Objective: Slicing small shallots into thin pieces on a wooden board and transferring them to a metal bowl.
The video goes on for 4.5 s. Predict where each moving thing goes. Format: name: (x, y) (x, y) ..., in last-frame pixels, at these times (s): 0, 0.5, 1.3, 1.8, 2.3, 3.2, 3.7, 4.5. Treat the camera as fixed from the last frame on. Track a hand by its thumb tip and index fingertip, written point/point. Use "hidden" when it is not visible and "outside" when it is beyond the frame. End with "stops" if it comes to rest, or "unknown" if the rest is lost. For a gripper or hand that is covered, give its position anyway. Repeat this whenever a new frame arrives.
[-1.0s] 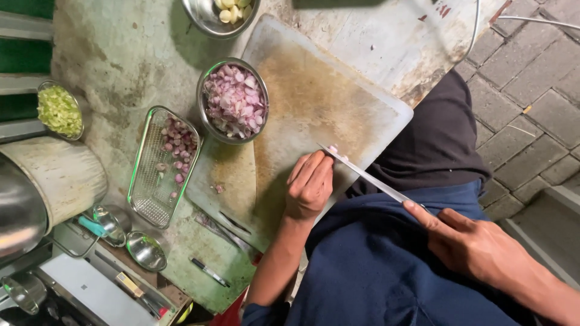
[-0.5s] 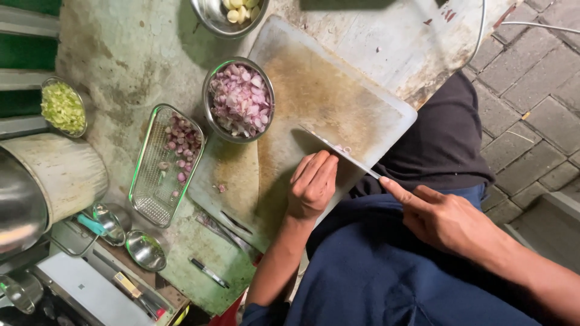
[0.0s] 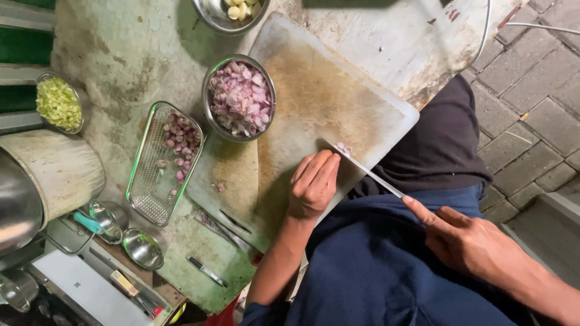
large kitchen knife with black handle: (390, 187) (392, 194) (387, 187) (365, 171) (384, 184) (378, 179) (360, 166) (364, 170)
left hand: (336, 155)/(337, 156) (331, 153)/(336, 155) (326, 158)/(334, 161) stops
right hand: (430, 238)/(408, 200) (432, 244)/(410, 209) (429, 236)/(406, 198) (404, 213)/(380, 179) (429, 230)/(402, 193) (420, 221)/(395, 185) (402, 202)/(374, 168) (404, 210)/(378, 175)

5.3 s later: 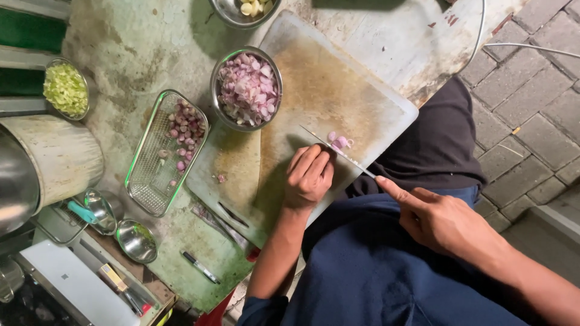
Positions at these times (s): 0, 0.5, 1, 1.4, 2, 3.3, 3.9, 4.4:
large kitchen knife with black handle: (366, 171) (355, 165) (388, 162) (426, 179) (403, 161) (352, 150) (364, 103) (341, 58)
left hand: (321, 151)/(327, 154) (323, 152)/(326, 156) (351, 169)/(346, 154) (352, 174)/(351, 130) (336, 150)/(322, 121) (228, 101)/(226, 86) (258, 128)/(264, 134) (274, 127)/(273, 110)
right hand: (406, 213)/(381, 177) (390, 206)/(367, 171) (423, 194)/(401, 177) (468, 214)/(447, 195) (440, 190)/(420, 168) (385, 183)/(369, 152) (384, 143)/(366, 118) (360, 113)/(350, 100)

